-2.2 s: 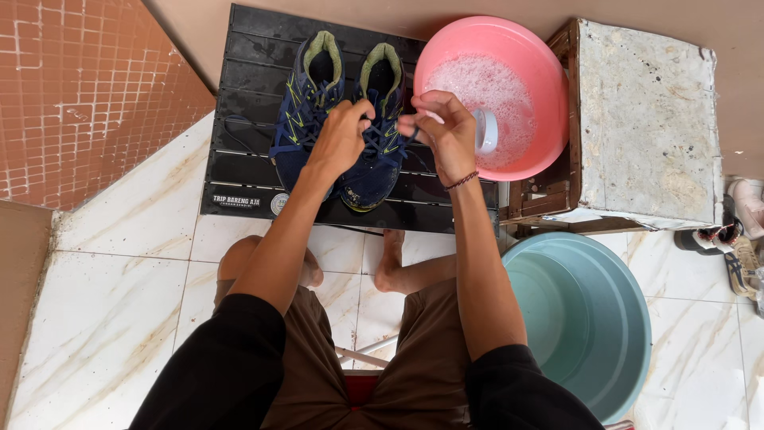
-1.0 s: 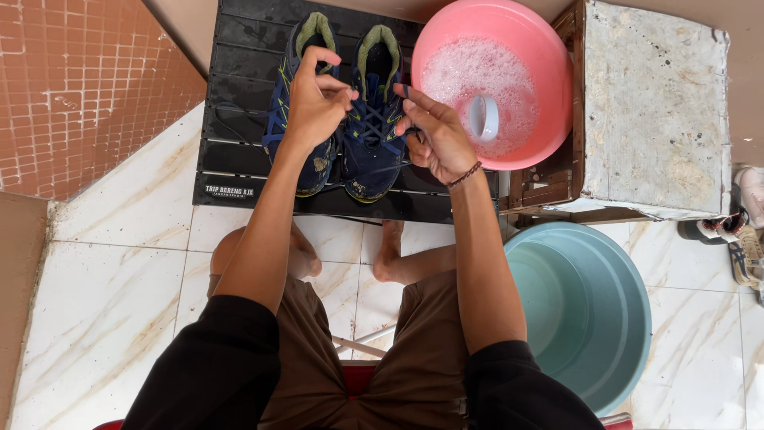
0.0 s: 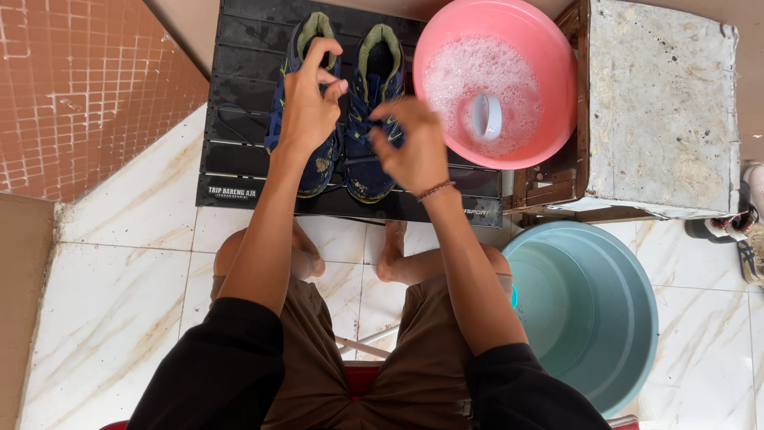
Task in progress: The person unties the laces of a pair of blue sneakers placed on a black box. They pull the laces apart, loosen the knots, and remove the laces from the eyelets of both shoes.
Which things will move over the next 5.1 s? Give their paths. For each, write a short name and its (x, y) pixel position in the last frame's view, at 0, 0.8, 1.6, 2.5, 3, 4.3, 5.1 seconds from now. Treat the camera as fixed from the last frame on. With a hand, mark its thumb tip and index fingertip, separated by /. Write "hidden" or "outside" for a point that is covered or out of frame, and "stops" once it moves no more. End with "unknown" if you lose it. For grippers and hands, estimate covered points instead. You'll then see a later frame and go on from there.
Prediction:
dark blue shoelace: (364, 113) (360, 109) (366, 108) (369, 111) (384, 123) (365, 107) (370, 115)
left hand: (342, 82)/(343, 54) (337, 73)/(301, 20) (335, 71)/(304, 23) (365, 107)/(353, 115) (363, 112)/(354, 124) (362, 102)/(359, 119) (352, 108)/(344, 127)
right hand: (378, 132)/(372, 118) (351, 135)/(356, 132) (346, 203)/(359, 161) (377, 112)/(375, 109) (392, 120)/(392, 120) (368, 105)/(365, 98) (373, 101)/(370, 106)

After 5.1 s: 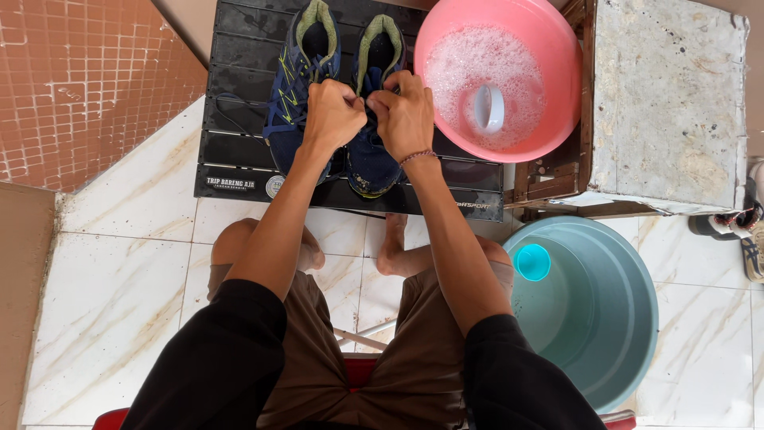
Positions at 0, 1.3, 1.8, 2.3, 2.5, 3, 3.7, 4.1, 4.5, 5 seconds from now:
dark blue shoelace: (371, 110) (412, 103) (418, 143) (382, 123) (378, 123) (379, 120) (369, 108) (384, 119) (367, 104) (387, 126)
left hand: (354, 103)/(346, 122) (348, 105)/(336, 122) (344, 108)/(341, 98) (357, 112)/(359, 111) (361, 120)/(360, 110) (343, 123)/(354, 125) (323, 92)/(334, 102) (384, 109)/(389, 103) (314, 95)/(325, 78) (389, 107)/(379, 120)
right hand: (374, 96)/(371, 101) (489, 102)/(487, 80) (475, 85)/(465, 87) (374, 125)/(382, 121) (375, 117)/(387, 123) (402, 118)/(405, 123) (403, 121)/(405, 126) (398, 120)/(401, 127) (404, 123)/(405, 128) (403, 123)/(406, 128)

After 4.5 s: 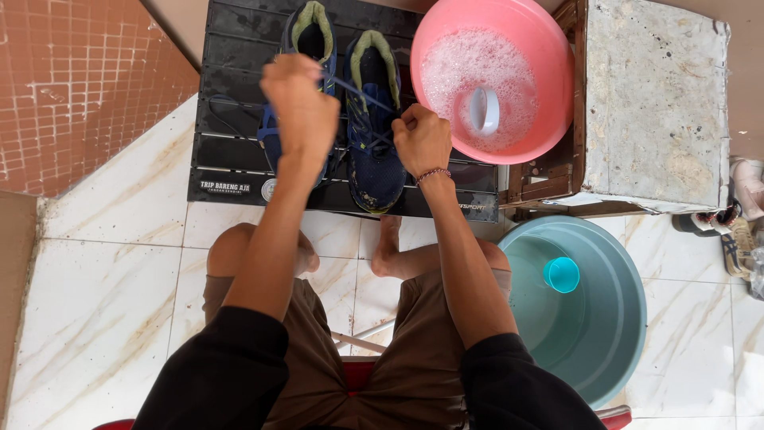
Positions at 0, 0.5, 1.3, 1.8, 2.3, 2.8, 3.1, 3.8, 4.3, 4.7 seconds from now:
dark blue shoelace: (364, 105) (383, 128) (370, 133) (375, 136) (386, 139) (376, 135) (368, 133) (367, 131) (384, 137) (369, 134)
left hand: (311, 96)/(322, 79) (386, 108)/(375, 121) (334, 112)/(349, 112) (365, 126)/(352, 137) (354, 125)/(336, 134) (358, 123)/(345, 135) (359, 123)/(345, 136) (358, 124)/(344, 136) (357, 123)/(347, 136) (355, 125)/(341, 135)
right hand: (401, 124)/(401, 129) (400, 125)/(402, 129) (401, 126)/(401, 115) (380, 138)/(379, 139) (415, 132)/(415, 141) (386, 129)/(390, 131) (373, 129)/(374, 130) (368, 129)/(371, 128) (412, 116)/(404, 93) (367, 127)/(367, 124)

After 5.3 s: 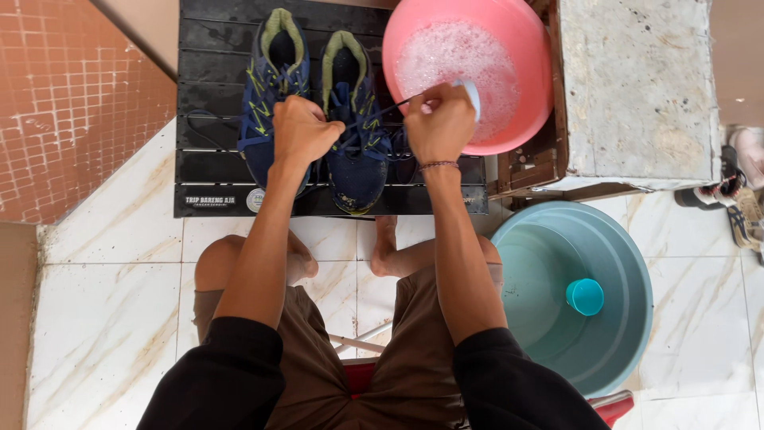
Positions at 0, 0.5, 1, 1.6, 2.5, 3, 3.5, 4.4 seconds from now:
dark blue shoelace: (382, 119) (365, 133) (365, 145) (362, 136) (367, 134) (367, 133) (341, 122) (336, 127)
left hand: (334, 126)/(326, 132) (332, 130)/(332, 136) (352, 143)/(351, 135) (355, 131)/(357, 138) (362, 128)/(365, 102) (355, 124)/(360, 109) (292, 131)/(297, 100) (291, 113)/(302, 77)
right hand: (422, 97)/(424, 101) (377, 110)/(364, 95) (364, 150)/(373, 147) (367, 141)/(375, 135) (370, 133)/(376, 130) (372, 134)/(378, 130) (377, 137)/(377, 131) (382, 135)/(377, 132)

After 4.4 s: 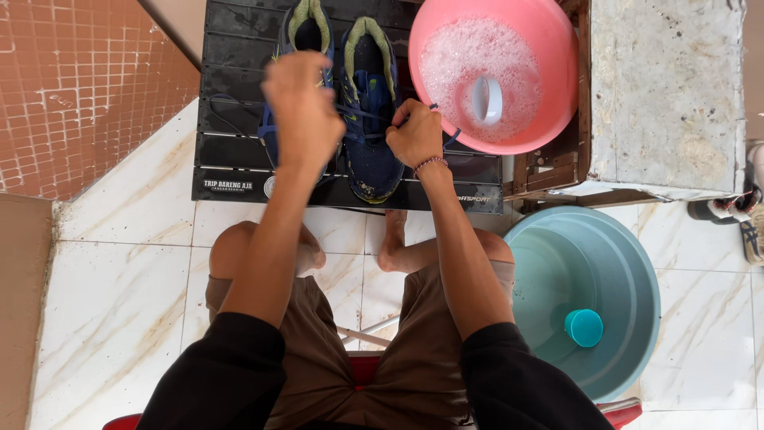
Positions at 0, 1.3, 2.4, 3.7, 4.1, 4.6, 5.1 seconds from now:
dark blue shoelace: (356, 119) (373, 127) (377, 127) (367, 128) (387, 116) (378, 125) (394, 113)
left hand: (312, 104)/(326, 67) (374, 116)/(352, 117) (352, 116)/(336, 123) (344, 112)/(333, 120) (335, 109)/(326, 112) (344, 114)/(335, 119) (335, 109)/(325, 115)
right hand: (399, 131)/(395, 127) (381, 143)/(379, 136) (391, 135)/(379, 108) (364, 128)/(355, 126) (396, 101)/(397, 101) (365, 136)/(367, 118) (435, 85)/(436, 95)

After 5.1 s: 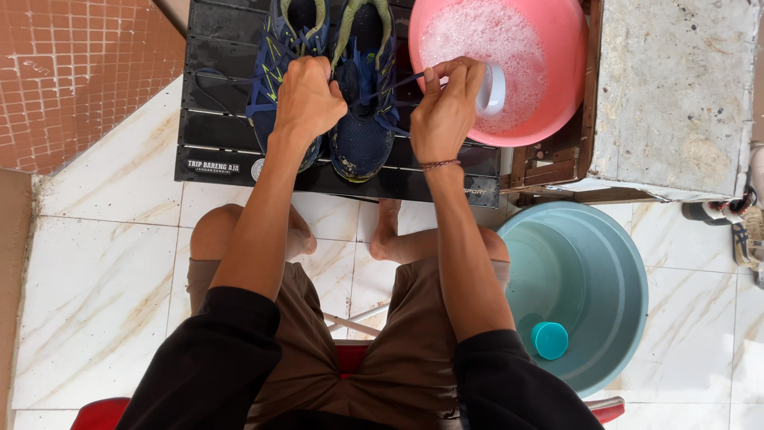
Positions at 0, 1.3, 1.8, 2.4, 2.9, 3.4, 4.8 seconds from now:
dark blue shoelace: (392, 96) (381, 106) (415, 105) (379, 111) (394, 92) (392, 90) (366, 103)
left hand: (330, 88)/(319, 94) (330, 86)/(322, 93) (322, 93)/(313, 95) (353, 109)/(362, 108) (363, 94)/(355, 101) (349, 97)/(350, 95) (336, 70)/(347, 32)
right hand: (437, 67)/(437, 78) (373, 101)/(362, 70) (468, 55)/(467, 59) (391, 85)/(385, 84) (360, 125)/(386, 119) (369, 123)/(383, 120) (385, 113)/(389, 111)

